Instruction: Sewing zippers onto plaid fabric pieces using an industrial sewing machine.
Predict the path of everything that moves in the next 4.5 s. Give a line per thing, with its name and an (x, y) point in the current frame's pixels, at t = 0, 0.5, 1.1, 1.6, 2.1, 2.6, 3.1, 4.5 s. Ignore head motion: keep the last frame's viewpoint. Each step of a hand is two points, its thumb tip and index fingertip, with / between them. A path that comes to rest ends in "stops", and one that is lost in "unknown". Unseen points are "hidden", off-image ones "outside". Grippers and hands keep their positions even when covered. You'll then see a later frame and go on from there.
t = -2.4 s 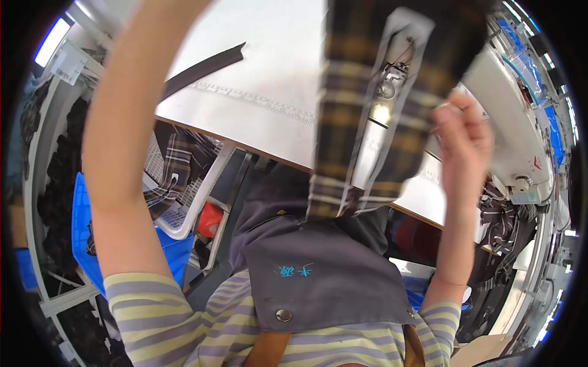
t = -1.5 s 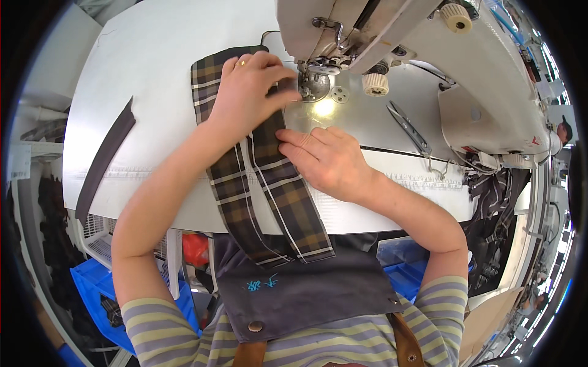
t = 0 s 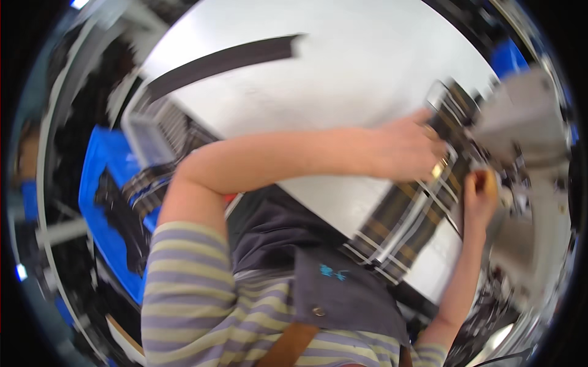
plaid fabric piece with slit: (161, 179) (161, 179) (161, 179) (161, 179) (161, 179) (161, 179) (191, 151) (184, 215)
white plastic basket: (161, 133) (161, 133) (205, 135) (164, 141) (177, 139) (186, 131) stops
stack of dark fabric strips: hidden (229, 128) (254, 127) (254, 125) (255, 125) (258, 123) (242, 126) (250, 39)
left hand: (424, 180)/(434, 159) (183, 105)/(183, 110) (211, 88)/(205, 88) (231, 90)/(217, 93) (230, 86)/(231, 88) (234, 84)/(238, 83) (227, 89)/(234, 87) (137, 85)/(151, 78)
right hand: (472, 174)/(473, 174) (482, 179)/(483, 174) (236, 233)/(208, 197) (255, 179)/(241, 171) (248, 182)/(235, 172) (222, 176)/(231, 151) (233, 115)/(238, 107) (255, 55)/(258, 23)

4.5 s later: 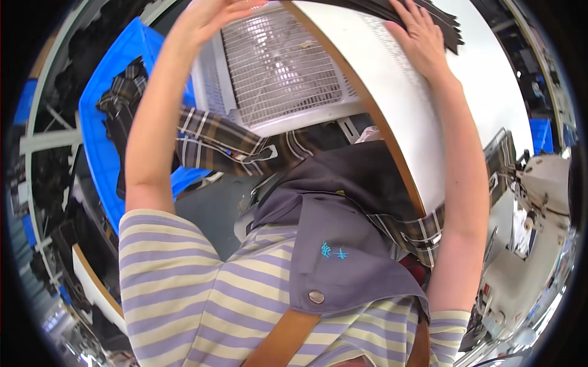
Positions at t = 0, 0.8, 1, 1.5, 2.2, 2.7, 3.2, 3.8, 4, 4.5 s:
plaid fabric piece with slit: (492, 183) (492, 183) (492, 183) (492, 183) (492, 183) (492, 183) (481, 208) (479, 206) (478, 204) (460, 195)
plaid fabric piece with slit: (225, 147) (225, 147) (197, 139) (229, 108) (249, 104) stops
white plastic basket: (280, 64) (270, 70) (263, 69) (351, 76) stops
stack of dark fabric strips: (390, 9) outside outside outside outside (347, 5) (419, 22) stops
dark fabric strip with white label: hidden hidden hidden hidden outside (335, 5) hidden hidden hidden hidden
left hand: outside (218, 99)/(227, 70) (220, 113)/(232, 83) (223, 97)/(227, 94) outside (398, 8)/outside (471, 176)/(479, 162) (464, 187)/(482, 175) (465, 184)/(480, 173) (461, 161)/(473, 152)
right hand: (389, 25)/(399, 1) (273, 173)/(272, 162) (245, 185)/(240, 175) (277, 84)/(290, 78) (420, 203)/(436, 184) (455, 249)/(470, 240) (487, 211)/(493, 204) (496, 195)/(495, 198) (495, 193)/(495, 197) (486, 243)/(492, 242)

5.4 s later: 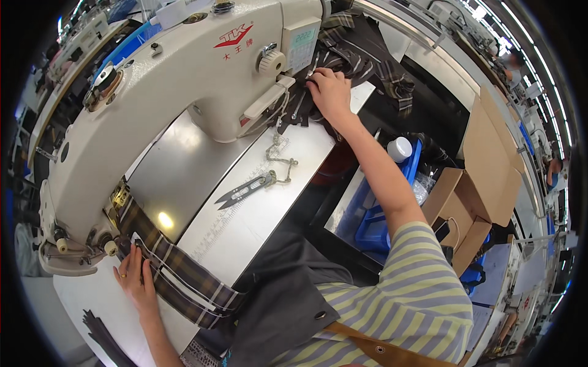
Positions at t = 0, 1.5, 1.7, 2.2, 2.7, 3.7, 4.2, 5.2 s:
plaid fabric piece with slit: (170, 268) (169, 271) (169, 271) (169, 271) (169, 271) (177, 265) (175, 282) (178, 264)
dark metal-toothed zipper: hidden (189, 265) (196, 286) (219, 325) (207, 308) (218, 292) (169, 277) (154, 324)
left hand: (145, 262)/(138, 250) (199, 308)/(205, 298) (152, 329)/(152, 326) (216, 334)/(217, 331) (213, 324)/(228, 316) (151, 256)/(144, 246) (152, 260)/(146, 250) (150, 254)/(146, 246)
right hand: (310, 86)/(311, 76) (178, 220)/(170, 219) (252, 230)/(248, 224) (243, 336)/(226, 330) (215, 292)/(185, 297) (223, 279)/(197, 282) (153, 247)/(143, 256) (153, 312)/(140, 323)

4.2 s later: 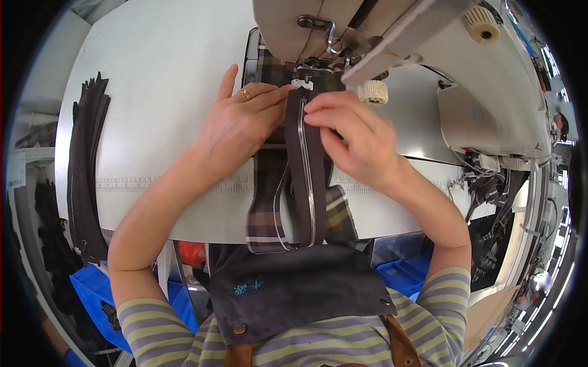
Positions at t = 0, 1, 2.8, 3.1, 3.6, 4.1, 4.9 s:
plaid fabric piece with slit: (274, 165) (293, 153) (282, 161) (281, 161) (281, 160) (290, 147) (293, 134)
dark metal-toothed zipper: (306, 170) (350, 267) (305, 164) (306, 165) (306, 164) (313, 168) (314, 165)
left hand: (275, 119)/(283, 104) (277, 110)/(284, 99) (278, 121)/(290, 103) (277, 120)/(290, 100) (279, 121)/(292, 100) (284, 117)/(298, 100) (75, 113)/(70, 112)
right hand: (323, 122)/(310, 117) (355, 243)/(348, 259) (318, 120)/(311, 105) (318, 118)/(310, 101) (324, 120)/(311, 103) (315, 126)/(314, 98) (316, 123)/(312, 97)

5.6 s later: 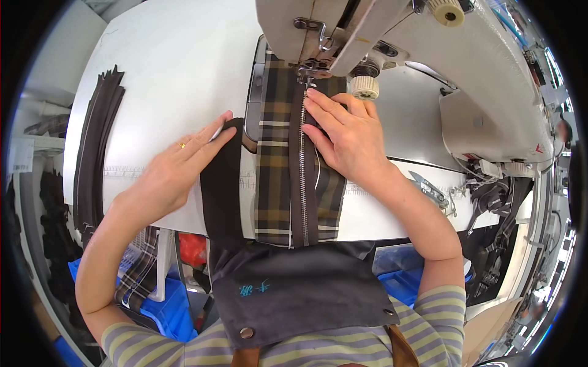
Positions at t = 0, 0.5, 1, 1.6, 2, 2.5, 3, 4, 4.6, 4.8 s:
plaid fabric piece with slit: (280, 151) (283, 154) (326, 179) (327, 183) (328, 184) (328, 179) (328, 174) (326, 156) (331, 156) (330, 158)
dark fabric strip with white label: (222, 193) (246, 180) (267, 170) (260, 171) (260, 173) (262, 174) (266, 171) (259, 163) (265, 168) (266, 168)
metal thread snips: (429, 189) (429, 189) (429, 189) (429, 189) (429, 189) (429, 189) (429, 189) (429, 189) (386, 134) (370, 117)
left hand: (191, 171)/(229, 137) (244, 140)/(268, 116) (270, 120)/(295, 101) (271, 113)/(294, 97) (270, 114)/(292, 97) (269, 122)/(301, 101) (265, 119)/(300, 101) (263, 117)/(296, 99) (261, 115)/(300, 96) (258, 120)/(300, 98)
right hand: (309, 128)/(309, 103) (309, 129)/(313, 103) (308, 131)/(312, 106) (308, 131)/(311, 104) (308, 132)/(311, 104) (307, 132)/(313, 106) (309, 130)/(313, 103) (549, 166)/(545, 156) (345, 109)/(329, 92) (341, 116)/(327, 104)

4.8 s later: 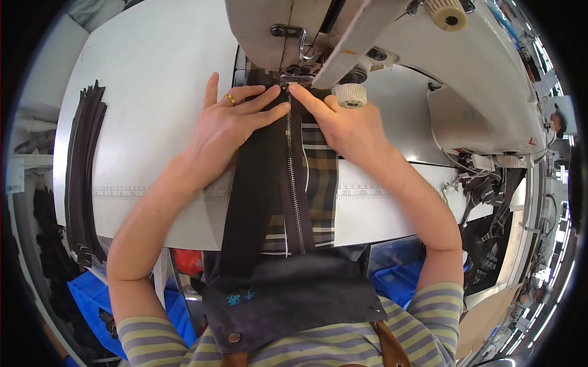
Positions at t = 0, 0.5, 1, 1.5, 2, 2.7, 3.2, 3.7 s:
plaid fabric piece with slit: (318, 163) (319, 164) (318, 165) (319, 167) (320, 166) (319, 167) (315, 167) (316, 184)
metal thread snips: (356, 117) (316, 84) (321, 81) (321, 81) (317, 82) (417, 179) stops
dark metal-toothed zipper: (292, 172) (291, 173) (291, 173) (292, 173) (294, 175) (293, 172) (292, 172) (293, 184)
left hand: (242, 129)/(284, 105) (242, 126)/(286, 103) (257, 129)/(285, 105) (258, 129)/(284, 103) (261, 135)/(285, 110) (253, 124)/(285, 109) (257, 221)/(281, 204) (259, 234)/(273, 210)
right hand: (326, 119)/(312, 108) (326, 97)/(325, 89) (350, 96)/(357, 95) (323, 101)/(330, 97) (333, 100)/(340, 99) (317, 114)/(300, 99) (329, 218)/(322, 208) (319, 250)/(310, 244)

